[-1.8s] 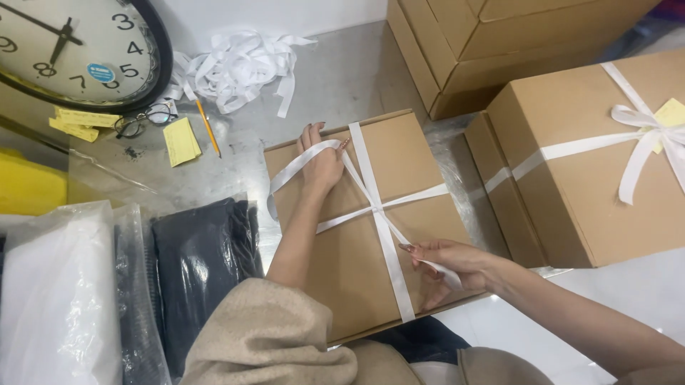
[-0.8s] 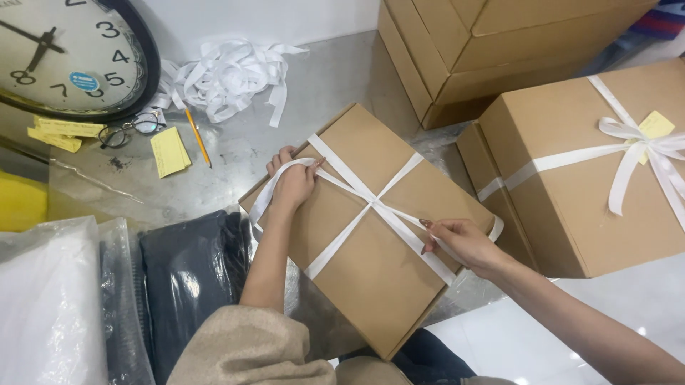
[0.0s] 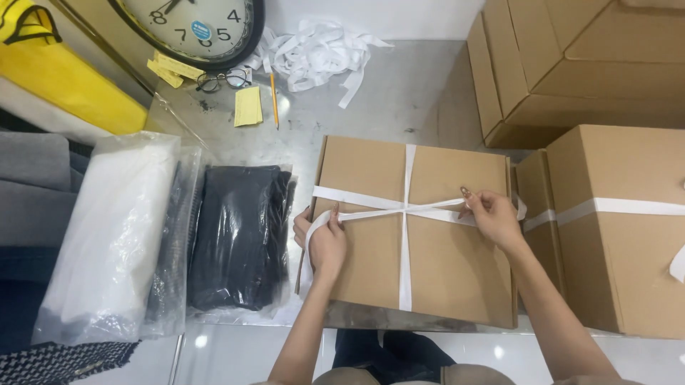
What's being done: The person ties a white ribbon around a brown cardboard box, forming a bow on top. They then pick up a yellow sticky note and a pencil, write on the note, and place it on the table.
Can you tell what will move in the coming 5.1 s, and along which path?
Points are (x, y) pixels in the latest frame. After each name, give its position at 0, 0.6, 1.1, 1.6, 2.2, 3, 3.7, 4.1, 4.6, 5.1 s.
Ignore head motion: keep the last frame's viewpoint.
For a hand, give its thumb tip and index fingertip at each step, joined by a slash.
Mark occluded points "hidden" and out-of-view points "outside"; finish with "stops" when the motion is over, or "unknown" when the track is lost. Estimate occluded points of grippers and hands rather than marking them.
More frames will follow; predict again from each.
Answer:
left hand: (337, 211)/(310, 209) (343, 175)/(358, 175) (399, 184)/(400, 201) (422, 211)/(408, 218) (420, 211)/(404, 212) (420, 214)/(402, 206) (424, 215)/(403, 204) (426, 216)/(402, 198) (428, 219)/(397, 207) (426, 219)/(402, 203)
right hand: (468, 195)/(466, 206) (466, 204)/(469, 211) (468, 202)/(477, 208) (470, 191)/(475, 196) (464, 204)/(474, 195) (424, 243)/(431, 204) (428, 241)/(440, 226) (436, 241)/(447, 239) (503, 291)/(525, 297) (453, 253)/(458, 232)

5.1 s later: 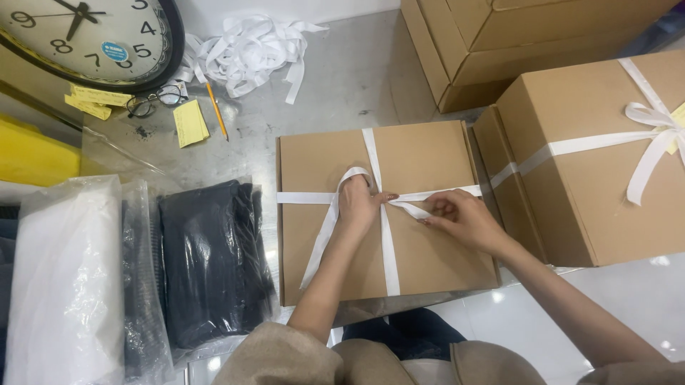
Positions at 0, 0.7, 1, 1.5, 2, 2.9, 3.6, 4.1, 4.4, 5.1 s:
white ribbon: (383, 200) (382, 199) (381, 196) (376, 193) (373, 198) (374, 200) (372, 193) (371, 185) stops
left hand: (394, 198)/(367, 187) (358, 172)/(366, 182) (350, 173)/(365, 186) (349, 190)/(367, 200) (239, 220)/(256, 213) (354, 238)/(334, 225) (367, 193)/(369, 194) (371, 141)/(374, 152) (371, 157)/(369, 178) (354, 176)/(355, 199)
right hand: (427, 226)/(428, 203) (420, 237)/(417, 241) (409, 208)/(413, 215) (381, 172)/(383, 177) (365, 172)/(364, 173) (367, 179)/(364, 172) (370, 185)/(366, 167) (363, 195)/(356, 193) (365, 198)/(360, 196) (372, 170)/(369, 167)

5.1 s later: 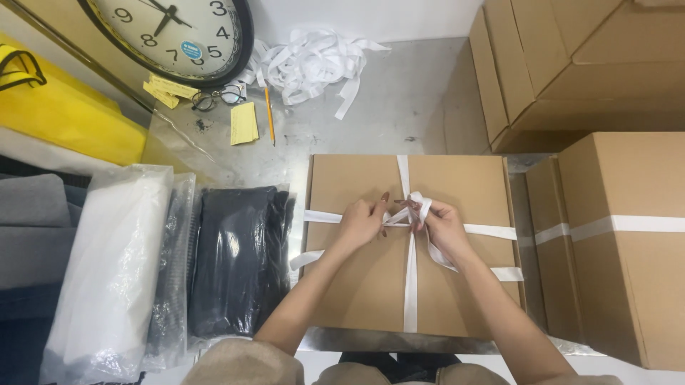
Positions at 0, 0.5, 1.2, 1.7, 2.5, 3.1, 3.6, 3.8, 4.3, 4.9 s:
left hand: (391, 204)/(388, 226) (365, 223)/(355, 202) (400, 221)/(396, 232) (337, 266)/(339, 269) (397, 216)/(398, 219) (398, 210)/(408, 221) (393, 209)/(402, 224) (413, 219)/(420, 232) (406, 208)/(407, 202) (396, 207)/(402, 212)
right hand: (411, 201)/(409, 197) (406, 204)/(405, 199) (408, 196)/(408, 189) (403, 195)/(404, 189) (402, 204)/(400, 191) (395, 223)/(392, 203) (395, 217)/(394, 205) (403, 219)/(399, 214) (412, 213)/(398, 205) (415, 208)/(418, 200)

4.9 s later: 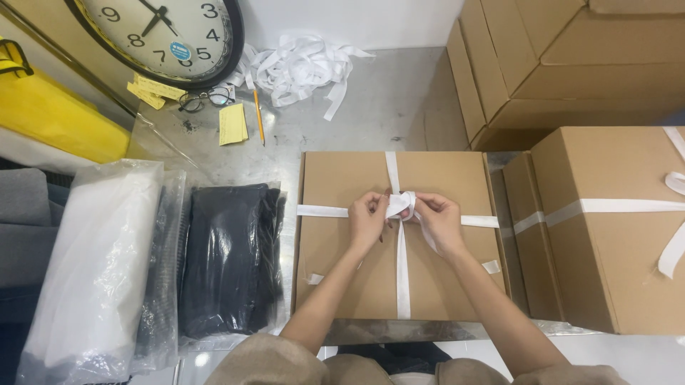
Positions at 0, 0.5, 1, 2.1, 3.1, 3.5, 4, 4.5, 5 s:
left hand: (387, 198)/(393, 202) (385, 197)/(388, 205) (378, 196)/(383, 201) (393, 207)/(388, 200) (373, 201)/(371, 205) (372, 199)/(370, 204) (361, 203)/(362, 205) (361, 204)/(362, 208) (383, 205)/(376, 206)
right hand: (405, 199)/(407, 191) (414, 210)/(417, 207) (419, 205)/(419, 200) (427, 215)/(423, 199) (434, 215)/(429, 215) (423, 204)/(427, 204) (438, 214)/(437, 211) (449, 212)/(448, 208) (442, 208)/(436, 199)

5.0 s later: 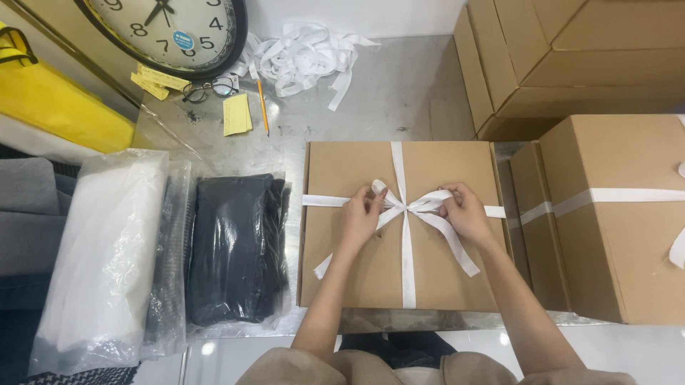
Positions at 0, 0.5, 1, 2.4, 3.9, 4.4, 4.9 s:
brown cardboard box: (404, 221) (404, 221) (404, 221) (408, 206) (390, 155) stops
white ribbon: (406, 207) (406, 208) (406, 210) (381, 142) stops
yellow sticky note: (237, 114) (237, 114) (237, 114) (237, 114) (237, 114) (245, 104) (223, 112)
left hand: (388, 195)/(381, 195) (387, 221)/(375, 208) (362, 250)/(350, 243) (308, 220)/(303, 201) (232, 138)/(230, 129) (231, 138)/(229, 132) (226, 136)/(226, 141)
right hand: (447, 198)/(441, 189) (442, 199)/(440, 202) (436, 184)/(440, 175) (492, 193)/(500, 170) (253, 120)/(245, 109) (260, 123)/(247, 115) (236, 118)/(229, 116)

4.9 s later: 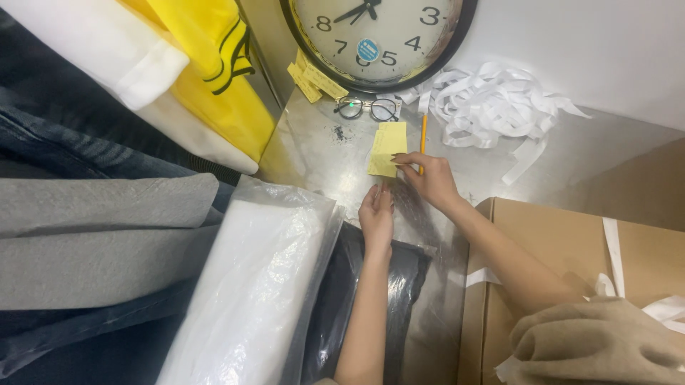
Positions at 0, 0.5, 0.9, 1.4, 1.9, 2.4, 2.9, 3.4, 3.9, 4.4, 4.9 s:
yellow sticky note: (386, 155) (374, 174) (378, 181) (412, 189) (529, 308) outside outside outside outside outside outside
yellow pencil: (423, 142) (424, 150) (423, 144) (460, 136) (651, 364) outside outside outside outside outside outside
left hand: (387, 191)/(375, 187) (369, 187)/(361, 173) (369, 199)/(364, 188) (398, 210)/(394, 197) (498, 326)/(487, 297) outside outside outside outside outside outside
right hand: (398, 166)/(392, 162) (432, 166)/(423, 151) (411, 168)/(424, 170) (445, 175)/(445, 171) outside/(666, 299) outside outside outside outside outside outside

